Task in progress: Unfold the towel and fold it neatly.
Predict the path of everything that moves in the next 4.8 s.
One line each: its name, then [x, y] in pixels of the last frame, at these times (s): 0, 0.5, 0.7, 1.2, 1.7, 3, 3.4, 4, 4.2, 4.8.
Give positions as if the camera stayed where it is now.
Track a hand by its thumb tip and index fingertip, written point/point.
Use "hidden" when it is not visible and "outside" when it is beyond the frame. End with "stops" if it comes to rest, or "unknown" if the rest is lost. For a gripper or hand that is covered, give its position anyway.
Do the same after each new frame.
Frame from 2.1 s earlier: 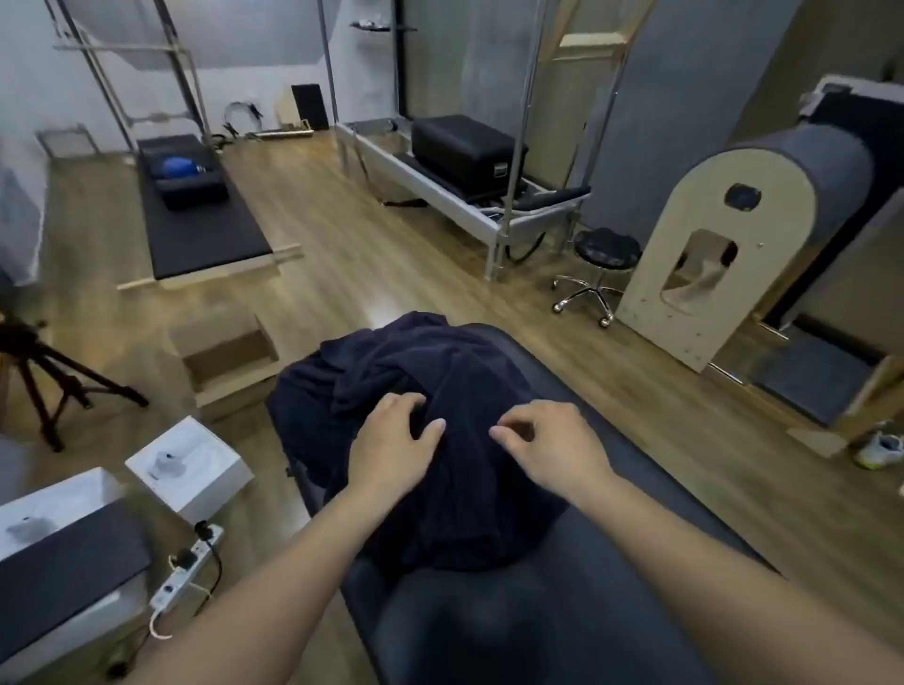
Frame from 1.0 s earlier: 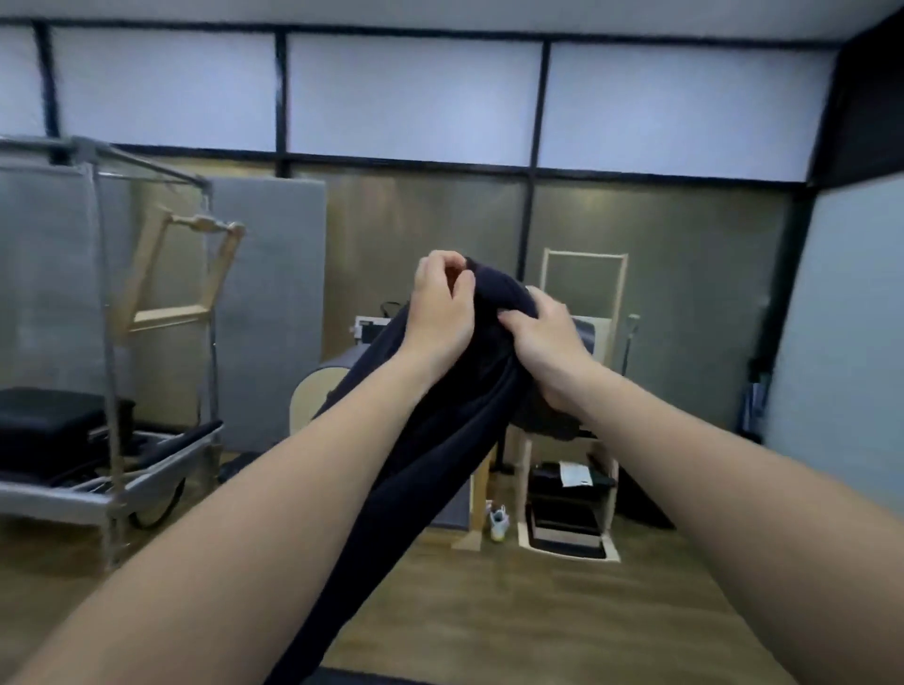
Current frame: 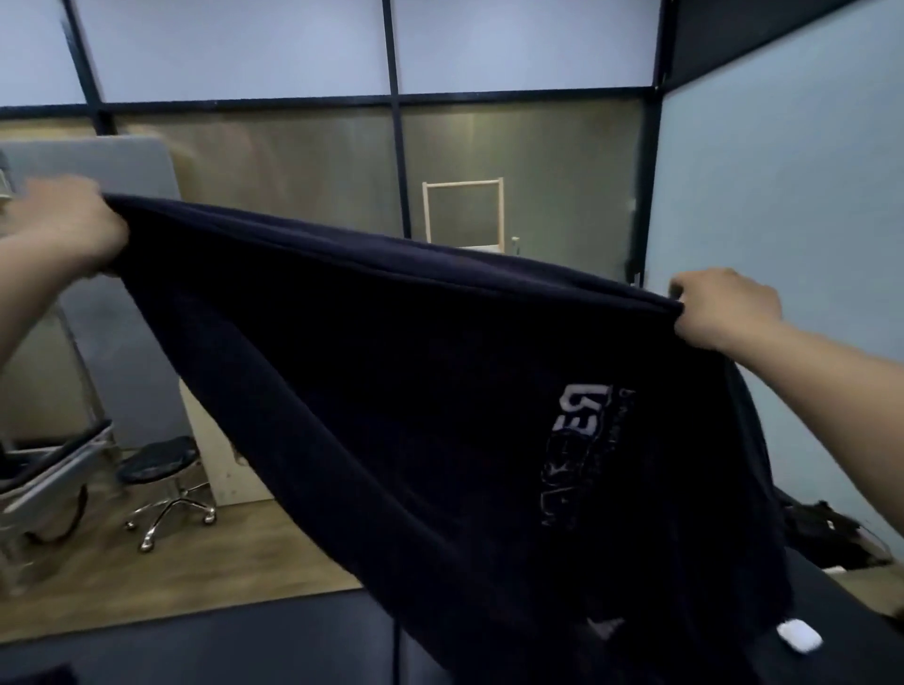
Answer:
navy towel with white logo: [487, 438] [423, 557] [402, 591] [317, 501] [377, 571] [301, 553] [322, 518] [285, 467] [317, 490] [367, 470]
left hand: [114, 254]/[112, 241] [407, 337]/[422, 331] [388, 374]/[396, 373] [215, 218]/[213, 231] [378, 353]/[385, 330] [227, 178]/[233, 200] [254, 249]/[267, 233] [168, 203]/[179, 202] [242, 236]/[250, 221] [351, 244]/[341, 232]
right hand: [694, 319]/[677, 306] [432, 322]/[409, 317] [392, 355]/[390, 351] [370, 442]/[370, 447] [349, 288]/[346, 293] [405, 421]/[410, 441] [372, 378]/[383, 389] [507, 353]/[490, 351] [481, 273]/[449, 269] [352, 235]/[360, 212]

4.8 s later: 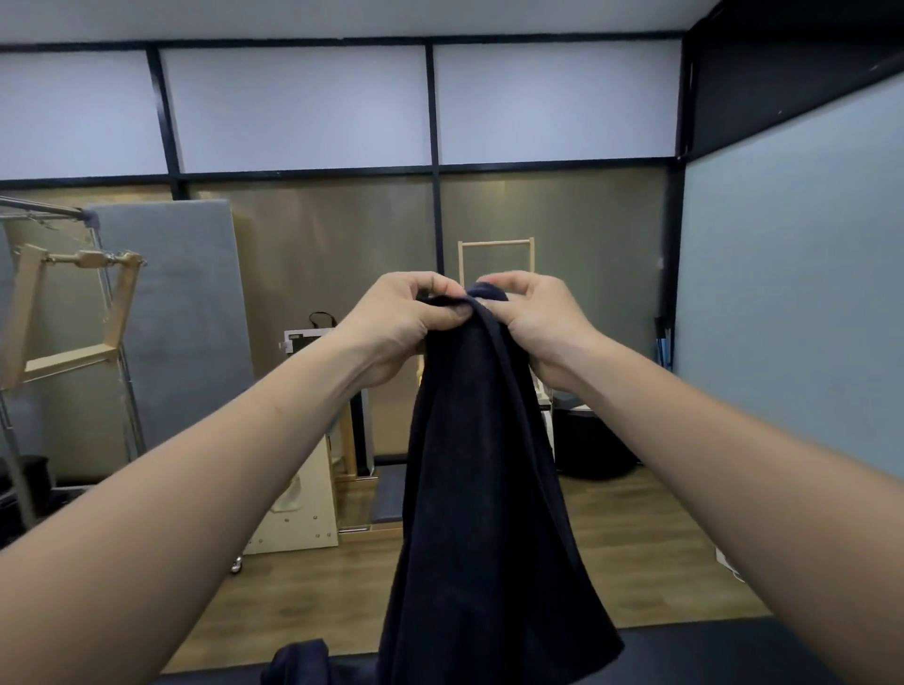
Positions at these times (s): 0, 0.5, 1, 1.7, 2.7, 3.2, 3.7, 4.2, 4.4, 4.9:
navy towel with white logo: [487, 516] [515, 523] [498, 534] [495, 540] [404, 448] [460, 234] [472, 284] outside outside outside
left hand: [471, 314]/[468, 305] [489, 325]/[458, 298] [498, 353]/[474, 315] [451, 330]/[453, 331] [213, 265]/[215, 260] [198, 73]/[210, 85] [237, 55]/[255, 51] [300, 533]/[311, 538] [300, 579]/[299, 590] outside
right hand: [467, 306]/[473, 286] [475, 314]/[462, 297] [460, 326]/[462, 321] [468, 349]/[463, 331] [565, 336]/[574, 337] [671, 63]/[670, 57] [654, 81]/[651, 50] [613, 545]/[595, 541] [598, 596]/[585, 597] outside

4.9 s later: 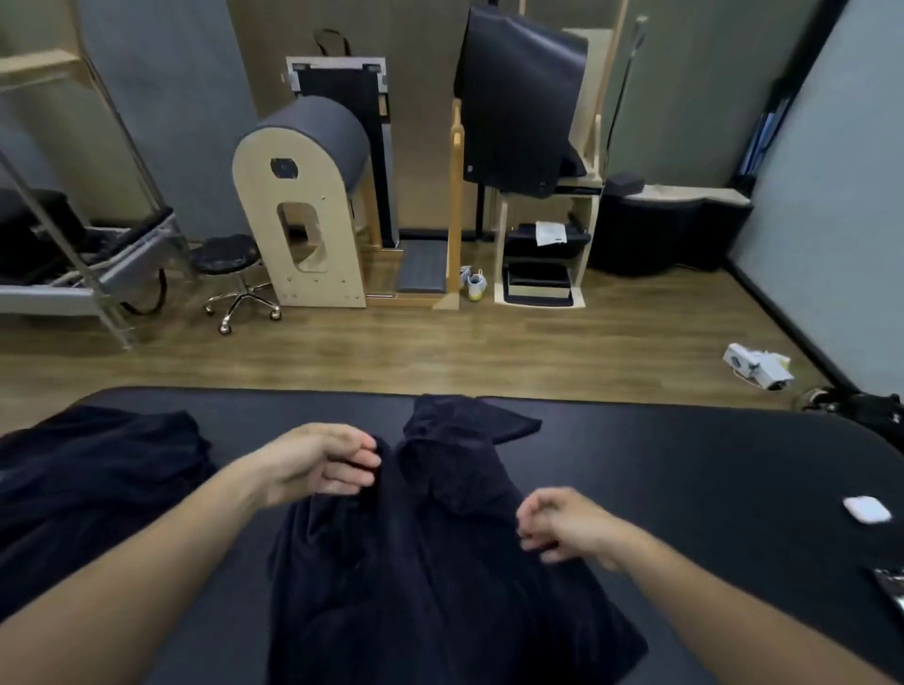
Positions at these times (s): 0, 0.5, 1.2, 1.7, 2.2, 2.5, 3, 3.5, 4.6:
navy towel with white logo: [438, 565] [442, 579] [453, 405] [450, 419] [437, 349] [472, 225] [505, 386] [498, 254] [539, 174]
left hand: [356, 446]/[366, 454] outside [379, 385]/[389, 378] [361, 343]/[366, 327] [406, 271]/[409, 252] outside [445, 202]/[473, 214] outside outside
right hand: [530, 528]/[528, 527] [586, 616]/[590, 581] [591, 273]/[576, 271] [616, 253]/[557, 280] [523, 272]/[513, 275] outside [633, 75]/[592, 131] outside outside

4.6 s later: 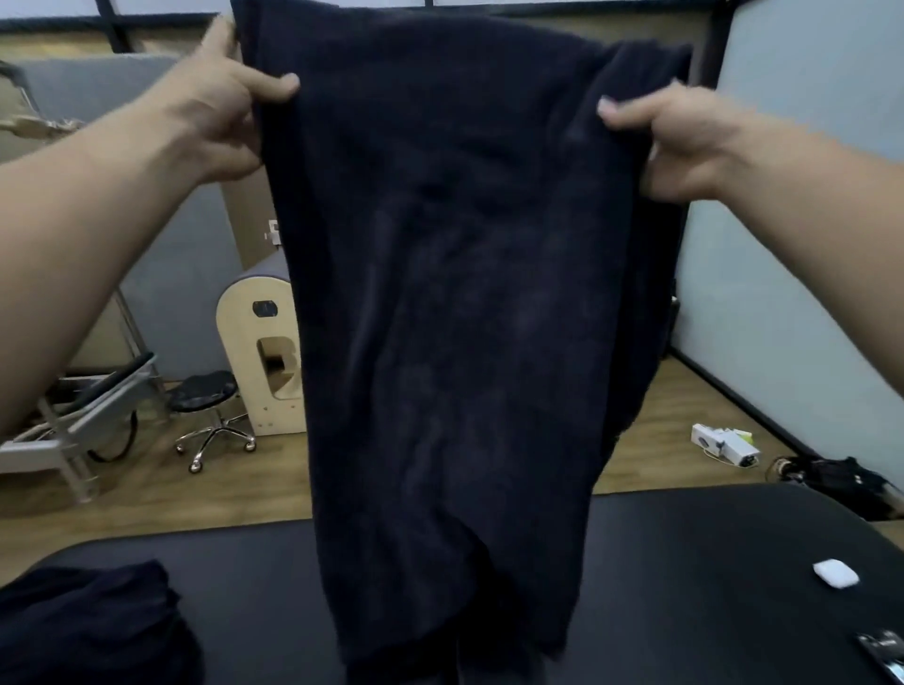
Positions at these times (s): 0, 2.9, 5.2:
navy towel with white logo: [459, 325] [407, 530] hidden
left hand: [289, 102]/[280, 35] [198, 406]/[209, 361] unknown
right hand: [596, 113]/[586, 102] [578, 308]/[573, 291] unknown

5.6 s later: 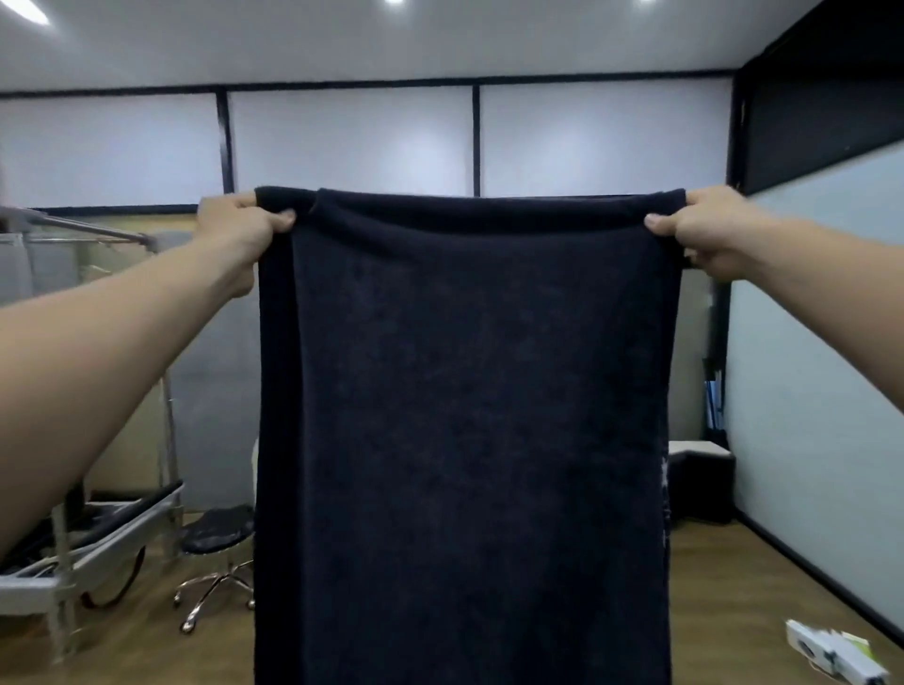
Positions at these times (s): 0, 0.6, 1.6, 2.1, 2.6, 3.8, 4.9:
navy towel with white logo: [466, 445] [458, 373] outside outside outside outside outside
left hand: [301, 218]/[303, 205] [305, 245]/[305, 237] unknown
right hand: [641, 223]/[641, 218] [602, 236]/[608, 223] outside unknown

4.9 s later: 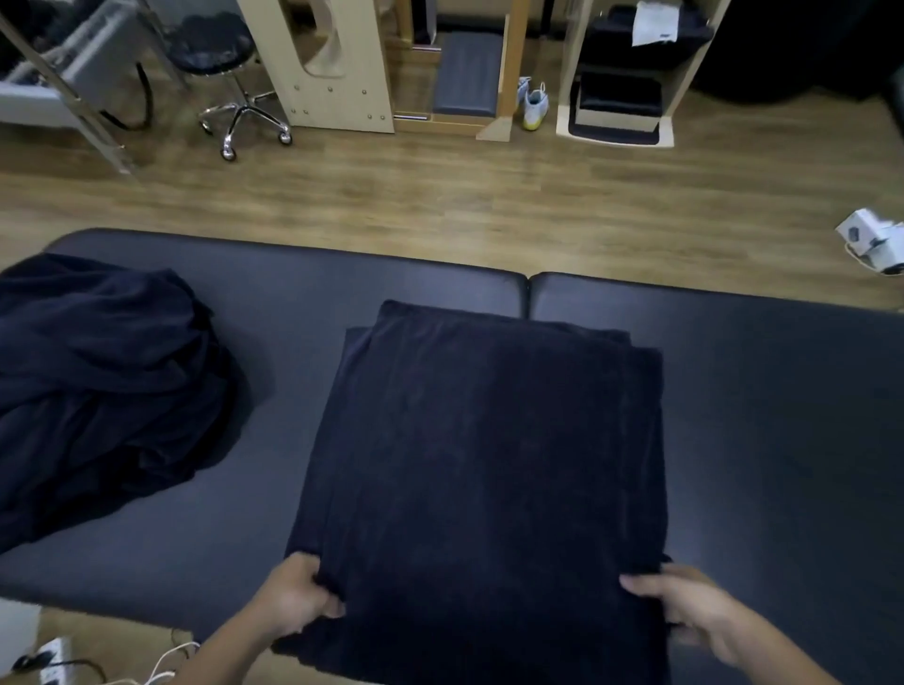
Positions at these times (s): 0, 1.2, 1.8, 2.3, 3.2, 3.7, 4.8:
navy towel with white logo: [492, 494] [493, 456] [468, 439] [461, 437] [454, 432] [469, 441] [470, 458]
left hand: [343, 621]/[343, 607] [400, 337]/[391, 299] [383, 332]/[379, 328] [378, 324]/[381, 319] [328, 302]/[324, 285] [329, 300]/[338, 293] [332, 357]/[347, 354]
right hand: [616, 590]/[620, 573] [634, 371]/[641, 358] [425, 334]/[424, 311] [440, 399]/[425, 395] [532, 374]/[538, 370] [614, 328]/[603, 329] [572, 364]/[569, 324]

